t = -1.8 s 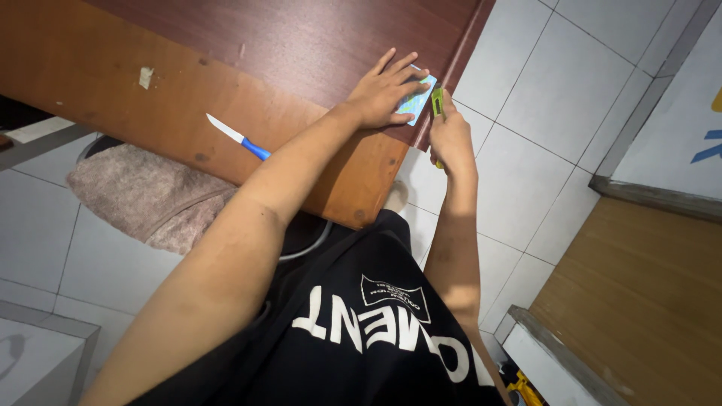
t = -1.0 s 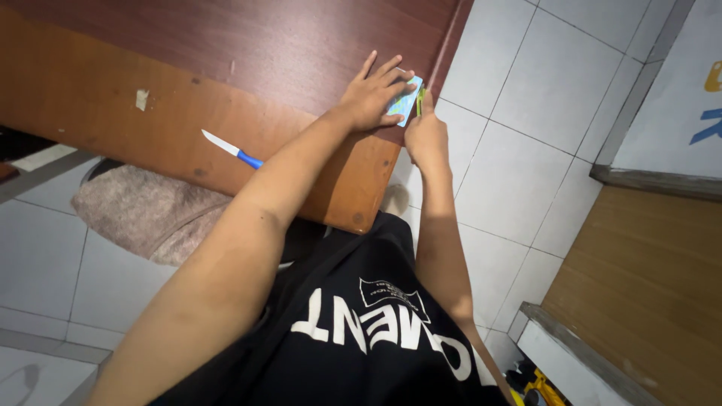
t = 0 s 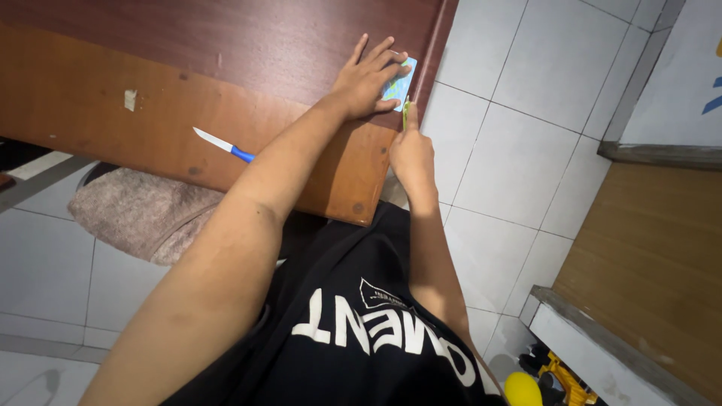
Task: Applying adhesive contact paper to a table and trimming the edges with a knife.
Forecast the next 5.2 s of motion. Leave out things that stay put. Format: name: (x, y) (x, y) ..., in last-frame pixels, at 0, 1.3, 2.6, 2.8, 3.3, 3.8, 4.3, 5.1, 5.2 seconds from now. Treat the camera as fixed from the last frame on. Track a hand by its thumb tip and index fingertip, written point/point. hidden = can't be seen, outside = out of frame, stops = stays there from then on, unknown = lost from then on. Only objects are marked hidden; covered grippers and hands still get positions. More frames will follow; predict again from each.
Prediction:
yellow-green utility knife: (406, 116) (400, 135) (394, 137) (391, 140) (391, 156) (428, 173) (419, 137) (428, 134) (431, 135)
light blue plastic card: (398, 85) (379, 124) (382, 123) (382, 123) (380, 122) (372, 128) stops
red-brown contact paper piece with white backing: (434, 54) (434, 54) (434, 54) (434, 54) (434, 54) (434, 54) (423, 59) (414, 62) (417, 61)
left hand: (397, 106)/(406, 68) (378, 148)/(388, 112) (377, 146)/(387, 111) (377, 146)/(386, 110) (378, 145)/(386, 109) (370, 146)/(378, 116) (375, 149)/(388, 129) (379, 148)/(392, 123) (379, 146)/(393, 122)
right hand: (404, 131)/(413, 101) (404, 150)/(404, 119) (393, 152)/(396, 119) (388, 155)/(396, 124) (389, 173)/(396, 143) (422, 171)/(420, 159) (402, 126)/(402, 126) (408, 126)/(420, 131) (412, 126)/(424, 132)

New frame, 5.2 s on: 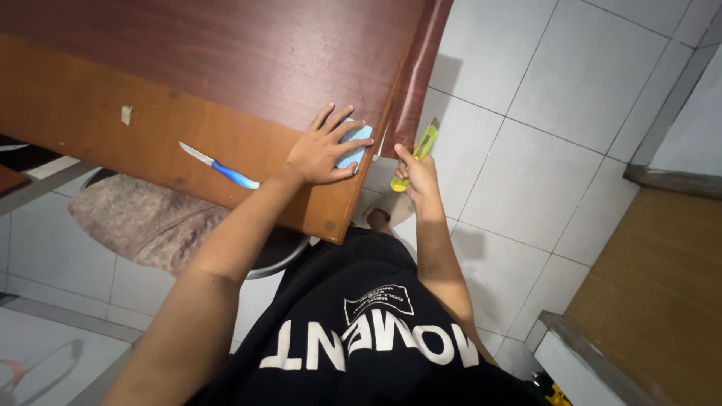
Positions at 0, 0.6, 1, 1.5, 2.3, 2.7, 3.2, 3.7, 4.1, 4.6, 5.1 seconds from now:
yellow-green utility knife: (416, 155) (420, 155) (410, 155) (421, 157) (505, 122) (552, 72) outside outside outside outside outside
light blue plastic card: (353, 147) (353, 169) (333, 155) stops
red-brown contact paper piece with white backing: (417, 77) (420, 56) (415, 38) (410, 15) (410, 15) (410, 15) (410, 15) (410, 15) (406, 29) (408, 34) (410, 40)
left hand: (357, 165)/(371, 142) (373, 157)/(380, 127) (393, 131)/(390, 87) (406, 80)/(398, 30) (438, 37)/outside outside outside outside outside outside outside
right hand: (398, 145)/(411, 151) (398, 148)/(406, 155) (389, 152)/(390, 155) (402, 157)/(414, 139) (486, 116)/(489, 111) (536, 61)/(533, 63) outside outside outside outside outside

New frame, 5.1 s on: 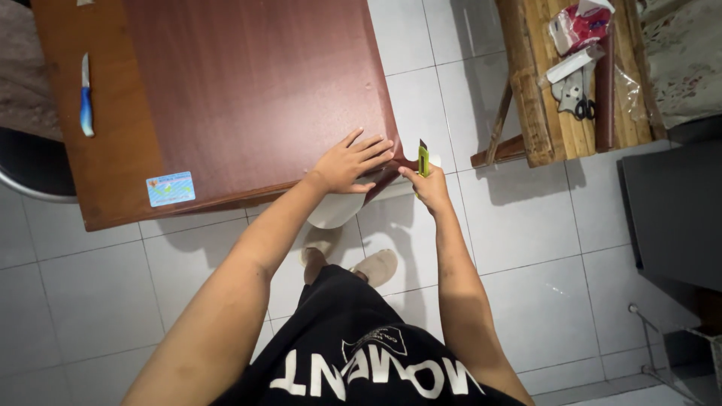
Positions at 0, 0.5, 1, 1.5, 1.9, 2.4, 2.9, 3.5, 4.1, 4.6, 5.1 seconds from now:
yellow-green utility knife: (423, 165) (425, 165) (462, 214) (469, 245) (475, 258) (474, 262) (472, 263) (479, 261) (469, 261) (443, 284) (361, 340)
red-brown contact paper piece with white backing: (367, 195) (364, 196) (404, 192) (400, 213) (400, 217) (403, 216) (403, 219) (406, 220) (401, 226) (393, 228) (364, 238)
left hand: (369, 188)/(392, 152) (369, 187)/(391, 152) (369, 188)/(393, 154) (371, 187)/(394, 160) (375, 203)/(380, 161) (348, 204)/(347, 171) (320, 208)/(313, 179) (301, 209)/(282, 180) (354, 273)/(347, 247) (391, 299)/(394, 290) (356, 289)/(370, 280)
right hand: (399, 168)/(407, 174) (401, 169)/(404, 170) (439, 215)/(445, 218) (450, 235)/(454, 241) (457, 249)/(459, 257) (454, 256)/(456, 264) (454, 258)/(455, 265) (460, 257)/(461, 264) (444, 263)/(452, 271) (416, 290)/(425, 298) (338, 347)/(351, 356)

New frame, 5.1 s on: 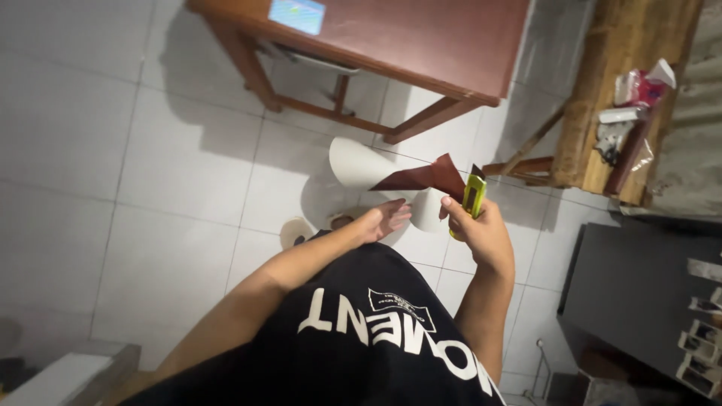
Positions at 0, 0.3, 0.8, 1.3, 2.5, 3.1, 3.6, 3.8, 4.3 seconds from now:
yellow-green utility knife: (470, 200) (410, 211) (339, 240) (409, 239) (394, 229) (360, 207) (337, 189) (320, 188) (281, 185)
red-brown contact paper piece with white backing: (393, 176) (327, 183) (283, 182) (287, 187) (190, 197) (190, 189) (163, 185) (155, 185) (137, 185)
left hand: (401, 200)/(409, 200) (348, 202)/(357, 191) (296, 182)/(308, 183) (254, 183)/(259, 179) (165, 202)/(173, 187) (158, 202)/(172, 186) (131, 199)/(150, 183) (125, 199)/(147, 189) (86, 202)/(108, 188)
right hand: (445, 199)/(446, 214) (385, 210)/(387, 225) (313, 240)/(319, 256) (395, 224)/(391, 240) (375, 224)/(377, 200) (332, 208)/(342, 181) (308, 194)/(316, 167) (292, 196)/(298, 169) (255, 194)/(261, 177)

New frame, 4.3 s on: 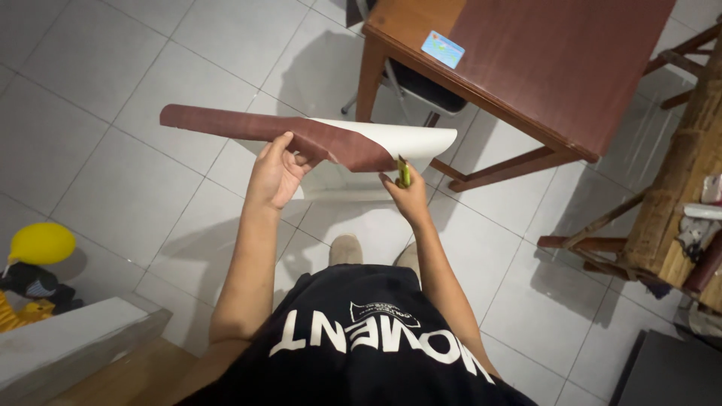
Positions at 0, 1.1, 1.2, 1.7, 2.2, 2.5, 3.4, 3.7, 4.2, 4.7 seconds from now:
yellow-green utility knife: (404, 175) (426, 192) (431, 190) (465, 193) (481, 219) (484, 220) (625, 302) (665, 328) (699, 354) (689, 348)
red-brown contact paper piece with white backing: (310, 138) (289, 146) (291, 145) (315, 140) (379, 168) (390, 176) (486, 273) (517, 290) (537, 289) (555, 293)
left hand: (287, 134)/(303, 130) (264, 137)/(289, 129) (263, 136)/(291, 131) (284, 133)/(310, 131) (334, 151)/(343, 151) (355, 165)/(361, 166) (473, 268)/(487, 284) (491, 280)/(505, 296) (496, 264)/(496, 265) (507, 290)/(514, 261)
right hand: (381, 177)/(388, 165) (400, 198)/(404, 183) (404, 194)/(407, 181) (442, 185)/(448, 178) (462, 210)/(464, 202) (466, 212)/(470, 210) (609, 301)/(609, 296) (647, 327)/(650, 321) (680, 350)/(675, 344) (673, 348)/(668, 343)

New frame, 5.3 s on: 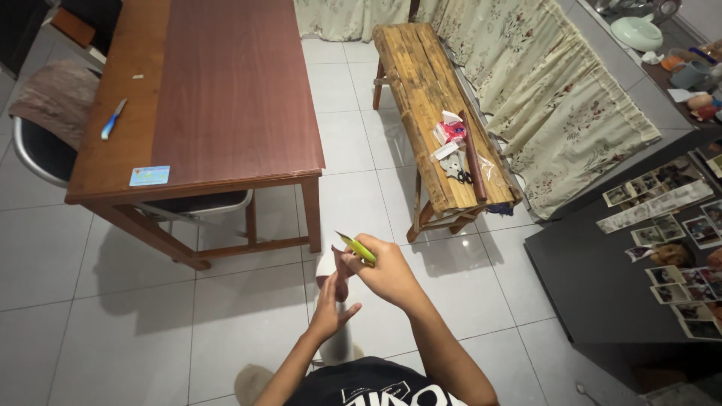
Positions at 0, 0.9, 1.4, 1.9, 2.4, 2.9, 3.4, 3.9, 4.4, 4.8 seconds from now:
yellow-green utility knife: (358, 249) (380, 251) (387, 244) (391, 255) (516, 267) (458, 296) (457, 294) (482, 276) (493, 263) (496, 270)
red-brown contact paper piece with white backing: (335, 276) (331, 279) (329, 283) (342, 292) (356, 251) (323, 226) (334, 211) (361, 210) (358, 209) (353, 214)
left hand: (360, 302)/(337, 268) (325, 291)/(317, 290) (322, 308)/(311, 282) (340, 297)/(345, 297) (292, 241)/(300, 252) (268, 202)/(289, 206) (287, 186)/(306, 203) (298, 183)/(337, 191) (292, 189)/(334, 191) (277, 187)/(313, 187)
right hand: (346, 255)/(348, 258) (360, 259)/(361, 256) (360, 254)/(362, 250) (367, 261)/(366, 260) (493, 253)/(497, 252) (444, 287)/(447, 285) (443, 284)/(443, 284) (469, 264)/(474, 264) (477, 254)/(476, 251) (479, 259)/(481, 258)

